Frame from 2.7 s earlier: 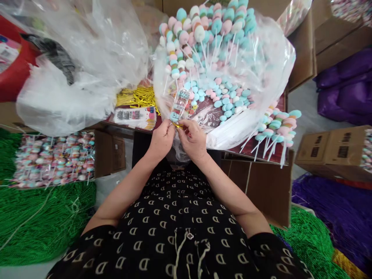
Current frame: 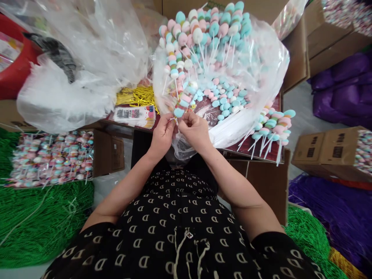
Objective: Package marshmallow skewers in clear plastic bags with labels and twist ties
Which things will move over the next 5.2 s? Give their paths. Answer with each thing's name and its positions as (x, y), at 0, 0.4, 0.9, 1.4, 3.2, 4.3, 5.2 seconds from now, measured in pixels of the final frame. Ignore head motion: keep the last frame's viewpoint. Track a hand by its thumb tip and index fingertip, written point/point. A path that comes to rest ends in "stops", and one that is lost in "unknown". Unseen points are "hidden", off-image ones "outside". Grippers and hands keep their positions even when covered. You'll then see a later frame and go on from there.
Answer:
bagged marshmallow skewer with gold twist tie: (185, 102) (182, 105) (177, 131) (187, 110) hidden hidden hidden
small clear printed bag: (134, 115) (134, 115) (134, 115) (134, 115) (141, 116) (205, 129) (233, 136)
left hand: (179, 118)/(177, 120) (158, 100)/(164, 100) (164, 95)/(173, 127) (188, 127)/(185, 121) (137, 107)/(138, 112) (200, 124)/(186, 137) (210, 135)/(200, 143)
right hand: (175, 119)/(179, 124) (181, 105)/(186, 113) (182, 125)/(180, 125) (180, 132)/(182, 135) (274, 158)/(284, 164) (207, 125)/(203, 132) (248, 128)/(234, 137)

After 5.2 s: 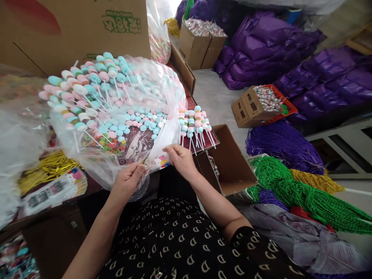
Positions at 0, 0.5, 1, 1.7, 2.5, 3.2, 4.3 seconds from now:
small clear printed bag: (152, 164) (138, 157) (135, 161) (129, 168) (136, 174) (135, 175) (116, 161)
pastel marshmallow skewer with blue top: hidden (199, 121) (204, 115) (166, 157) (167, 169) (163, 169) (153, 160)
left hand: (145, 166)/(144, 176) (132, 164)/(135, 165) unknown
right hand: (166, 146)/(167, 154) (194, 135)/(195, 138) (203, 138)/(200, 139) (185, 160)/(183, 161) (185, 158)/(185, 160) (181, 163)/(181, 166) (173, 165)/(170, 167)

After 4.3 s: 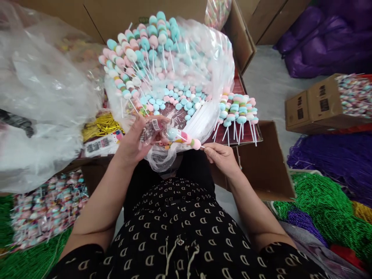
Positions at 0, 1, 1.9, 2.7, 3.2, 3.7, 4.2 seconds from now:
small clear printed bag: (155, 129) (137, 105) (148, 120) (144, 124) (146, 123) (133, 115) (134, 118)
pastel marshmallow skewer with blue top: (184, 139) (166, 130) (163, 136) (162, 137) (161, 137) (159, 139) (161, 140)
left hand: (138, 112)/(163, 122) (169, 117)/(169, 122) (149, 110)/(156, 112) (152, 118)/(153, 118) (153, 117)/(156, 121) (136, 111)/(147, 113) (137, 108)/(147, 116)
right hand: (203, 149)/(199, 150) (181, 147)/(177, 148) (177, 150)/(171, 155) (177, 150)/(176, 149) (175, 151)/(173, 153) (178, 154)/(172, 155) (179, 155)/(176, 163)

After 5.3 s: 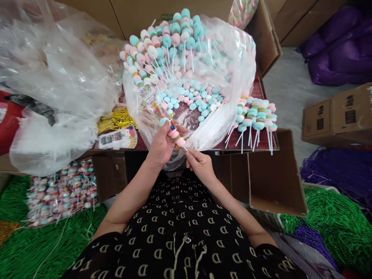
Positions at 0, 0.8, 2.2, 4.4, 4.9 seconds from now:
small clear printed bag: (156, 109) (159, 115) (165, 128) (171, 135) (170, 135)
pastel marshmallow skewer with blue top: (173, 133) (173, 135) (199, 112) (205, 110) (223, 110)
left hand: (170, 119)/(177, 123) (166, 116)/(169, 125) (175, 123)/(181, 123) unknown
right hand: (184, 153)/(179, 149) (184, 151)/(179, 153) (182, 139)/(179, 137) (190, 135)/(190, 140) (190, 135)/(189, 134)

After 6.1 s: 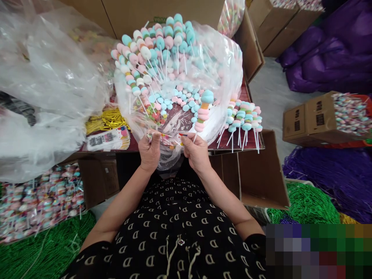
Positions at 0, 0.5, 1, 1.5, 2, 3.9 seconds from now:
small clear printed bag: (167, 139) (168, 140) (160, 135) (157, 132) hidden (163, 137)
pastel marshmallow skewer with blue top: (203, 111) (202, 109) (196, 128) (190, 144) (196, 146) (196, 147)

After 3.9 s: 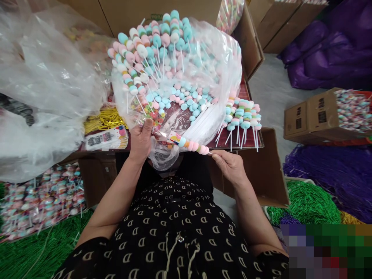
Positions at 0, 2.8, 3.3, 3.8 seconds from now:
small clear printed bag: (161, 136) (170, 139) (167, 132) (162, 128)
pastel marshmallow skewer with blue top: (194, 146) (204, 109) (202, 104) (191, 137)
left hand: (150, 114)/(149, 121) (157, 125)/(159, 137) (150, 118)/(154, 129) (146, 112)/(151, 124)
right hand: (211, 155)/(206, 156) (190, 136)/(188, 137) (191, 134)/(186, 134) (200, 153)/(194, 153)

